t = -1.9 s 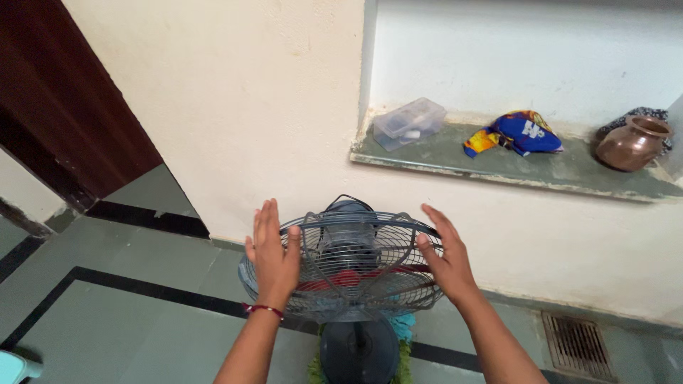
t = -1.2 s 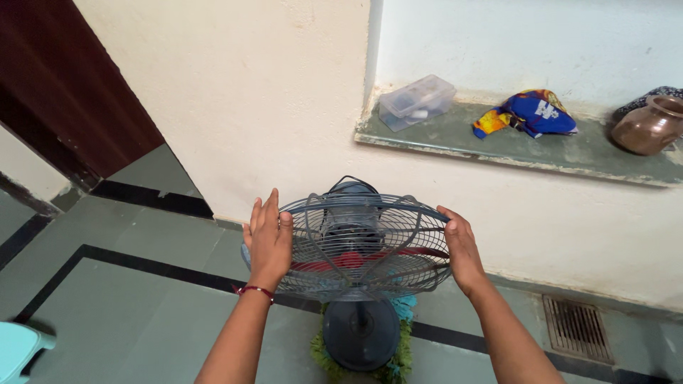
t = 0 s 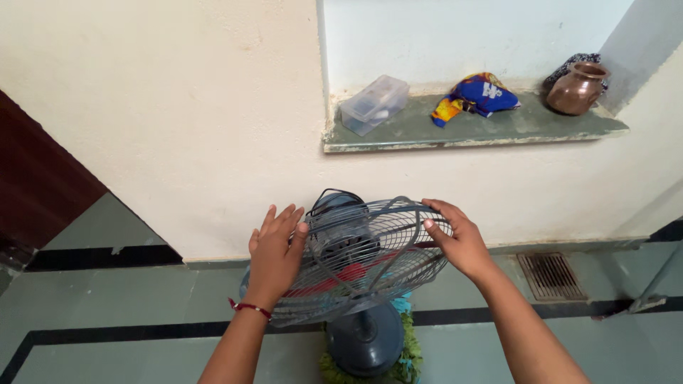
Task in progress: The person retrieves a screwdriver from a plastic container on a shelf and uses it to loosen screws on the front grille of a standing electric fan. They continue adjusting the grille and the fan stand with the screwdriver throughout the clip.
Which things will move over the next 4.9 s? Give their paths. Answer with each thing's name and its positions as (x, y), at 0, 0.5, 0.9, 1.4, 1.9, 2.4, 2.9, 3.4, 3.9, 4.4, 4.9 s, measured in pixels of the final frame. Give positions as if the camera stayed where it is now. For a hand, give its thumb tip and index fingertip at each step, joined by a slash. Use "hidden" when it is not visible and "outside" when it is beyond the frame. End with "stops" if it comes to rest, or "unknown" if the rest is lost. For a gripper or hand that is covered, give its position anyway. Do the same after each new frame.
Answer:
pedestal fan with red blades: (348, 262) (356, 255) (374, 186) stops
clear plastic container: (375, 109) (375, 109) (375, 109) (375, 109) (375, 109) (375, 109) (368, 107) (363, 110) (373, 108) (365, 118) (373, 125)
clear plastic lid: (374, 96) (374, 96) (374, 96) (374, 96) (374, 96) (374, 96) (366, 96) (361, 96) (363, 70) (334, 94) (348, 108)
left hand: (305, 226)/(302, 211) (316, 214)/(306, 192) (352, 176)/(330, 160) (384, 151)/(359, 147) (388, 125)/(373, 108) (383, 110)/(361, 94) (358, 121)/(337, 120) (346, 111)/(331, 117) (315, 100)/(314, 99) (282, 137)/(281, 135) (286, 143)/(285, 139)
right hand: (425, 222)/(425, 201) (433, 212)/(427, 196) (433, 171)/(422, 164) (438, 142)/(428, 131) (431, 102)/(427, 93) (402, 116)/(397, 106) (381, 112)/(378, 83) (375, 103)/(380, 86) (387, 65)/(386, 54) (376, 124)/(367, 119) (386, 117)/(381, 112)

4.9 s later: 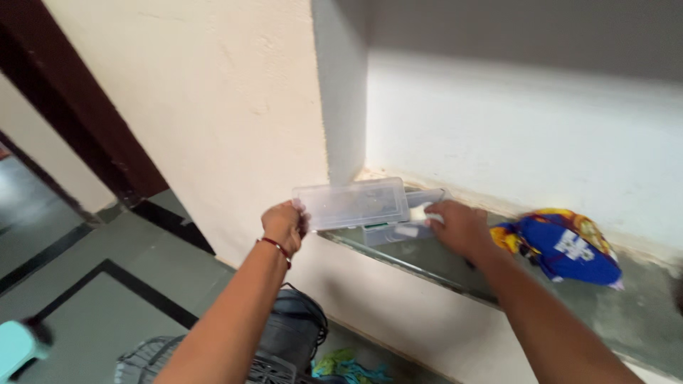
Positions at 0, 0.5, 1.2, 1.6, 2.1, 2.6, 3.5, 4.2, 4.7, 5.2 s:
clear plastic container: (406, 224) (441, 220) stops
clear plastic lid: (351, 204) (404, 179) (450, 168) (490, 137) stops
white bulb with holder and green wire: (420, 213) (420, 213) (420, 213) (422, 216) (430, 201) (448, 188) (450, 187) (445, 195) stops
left hand: (300, 203)/(300, 199) (350, 185)/(350, 185) (370, 187)/(370, 187) (378, 209)/(377, 204) (378, 216)/(380, 212) (403, 226)/(394, 226) (405, 241)/(395, 232) (389, 224)/(388, 224) (393, 230)/(384, 223) (385, 231)/(385, 233)
right hand: (428, 222)/(428, 211) (423, 219)/(395, 179) (424, 188)/(414, 182) (415, 229)/(410, 213) (428, 219)/(416, 204) (442, 203)/(432, 187) (443, 203)/(432, 183) (438, 214)/(426, 198) stops

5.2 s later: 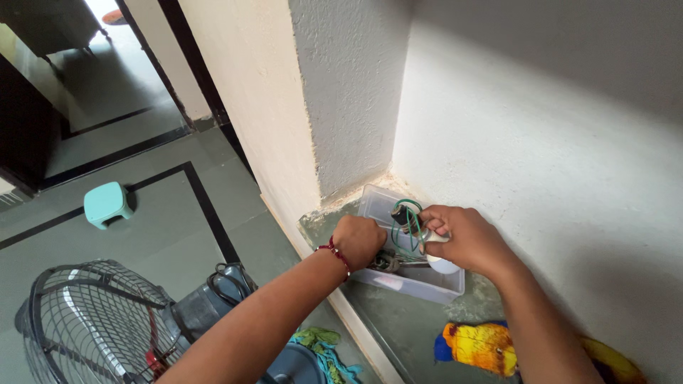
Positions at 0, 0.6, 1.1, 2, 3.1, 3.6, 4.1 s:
white bulb with holder and green wire: (431, 240) (433, 238) (436, 240) (428, 263) stops
green screwdriver handle: hidden hidden hidden hidden hidden (360, 247) (316, 178)
small green tester screwdriver: hidden hidden (362, 235) (388, 230) (379, 228) (389, 223) (386, 231)
left hand: (367, 244)/(369, 247) (371, 252)/(373, 249) (343, 227)/(343, 226) (374, 229)/(370, 228) (353, 256)/(354, 240) (347, 256)/(347, 219) (309, 174)/(304, 164)
right hand: (425, 250)/(420, 223) (424, 249)/(421, 219) (431, 248)/(423, 221) (406, 234)/(409, 209) (391, 265)/(391, 223) (394, 262)/(399, 221) (388, 261)/(396, 227)

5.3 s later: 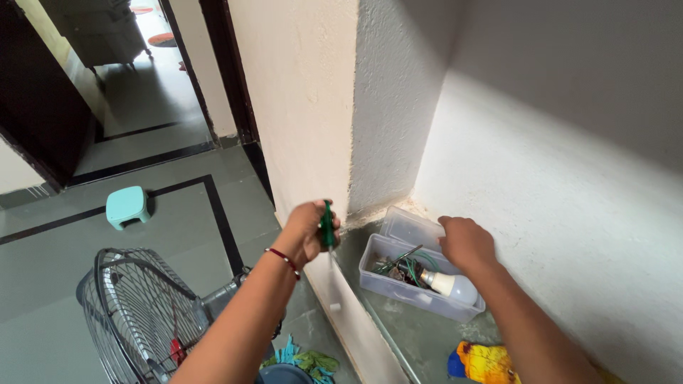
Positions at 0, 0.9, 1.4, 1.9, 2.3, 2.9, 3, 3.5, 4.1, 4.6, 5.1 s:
clear plastic container: (418, 283) (412, 285) (409, 260) (425, 222) (438, 236) stops
clear plastic lid: (418, 231) (421, 262) (415, 243) (430, 209) (444, 221) stops
green screwdriver handle: (328, 226) (343, 272) (340, 233) (312, 216) (329, 236) (284, 299) (276, 307) (278, 376) outside outside (157, 379)
metal screwdriver shaft: (333, 277) (328, 313) (331, 307) (301, 303) (327, 296) hidden hidden hidden outside hidden hidden
left hand: (323, 201)/(330, 203) (372, 240)/(355, 254) (360, 236)/(345, 235) (332, 215)/(329, 219) (337, 201)/(342, 201) (263, 258)/(292, 277) (260, 278)/(288, 288) outside/(259, 329) (145, 329)/(156, 302) (115, 340)/(137, 329) outside/(155, 334)
right hand: (441, 240)/(440, 223) (413, 299)/(413, 285) (415, 278)/(413, 245) (417, 239)/(427, 209) (323, 246)/(337, 230) (269, 297)/(277, 303) (259, 307)/(268, 312) (259, 371)/outside outside (149, 367)/(159, 364) (146, 342)/(175, 329)

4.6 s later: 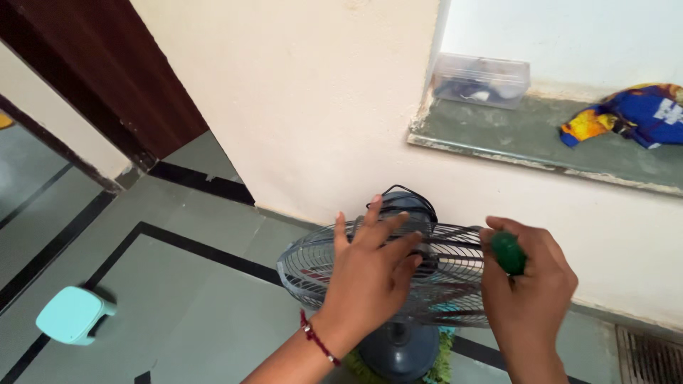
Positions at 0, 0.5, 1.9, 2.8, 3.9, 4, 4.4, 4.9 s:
pedestal fan with red blades: (400, 275) (400, 275) (400, 275) (404, 318) (378, 371) (381, 363) (375, 369) outside
green screwdriver handle: (508, 253) (542, 201) hidden (463, 321) outside outside (491, 371) outside
metal screwdriver shaft: hidden hidden hidden (405, 305) (437, 346) (441, 337) (428, 325) (433, 340)
left hand: (412, 261)/(420, 241) (503, 260)/(488, 198) (475, 289)/(478, 269) (410, 311)/(432, 301) (351, 270)/(352, 252) (344, 260)/(349, 240) (333, 226)/(339, 212) (341, 220)/(341, 220)
right hand: (482, 234)/(493, 223) (521, 183)/(491, 188) (407, 273)/(426, 260) (460, 341)/(494, 319) outside/(515, 374) (501, 380)/(525, 369) (472, 363)/(485, 353) (484, 376)/(527, 373)

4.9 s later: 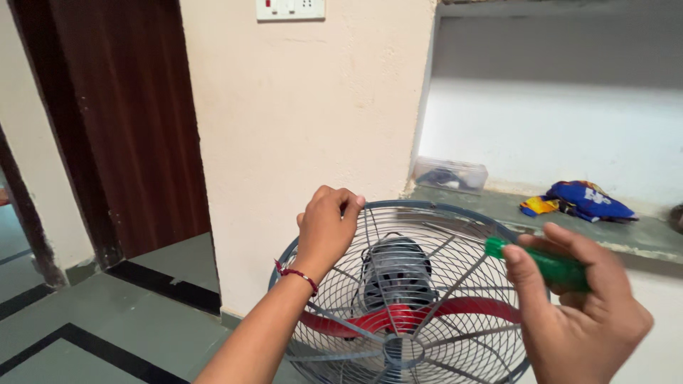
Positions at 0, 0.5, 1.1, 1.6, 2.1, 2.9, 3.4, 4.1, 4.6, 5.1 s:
pedestal fan with red blades: (400, 309) (408, 291) stops
green screwdriver handle: (537, 265) (521, 276) (575, 279) (667, 282) (483, 261) (428, 329) (418, 327) (492, 321) (485, 320) (469, 329)
metal screwdriver shaft: (463, 236) (452, 233) (476, 271) (307, 219) (332, 208) (355, 254) (360, 246) (417, 286) (410, 286) (379, 271)
left hand: (361, 201)/(359, 209) (404, 190)/(407, 190) (447, 270)/(431, 281) (290, 227)/(292, 241) (338, 205)/(330, 174) (317, 217)/(335, 210) (339, 231)/(356, 205) (385, 286)/(415, 282) (380, 283)/(414, 276) (407, 293)/(424, 289)
right hand: (518, 249)/(552, 228) (512, 269)/(526, 266) (586, 264)/(607, 265) (635, 241)/(647, 242) (482, 261)/(493, 259) (429, 326)/(424, 316) (425, 326)/(418, 316) (480, 319)/(488, 303) (478, 321)/(483, 300) (457, 327)/(459, 305)

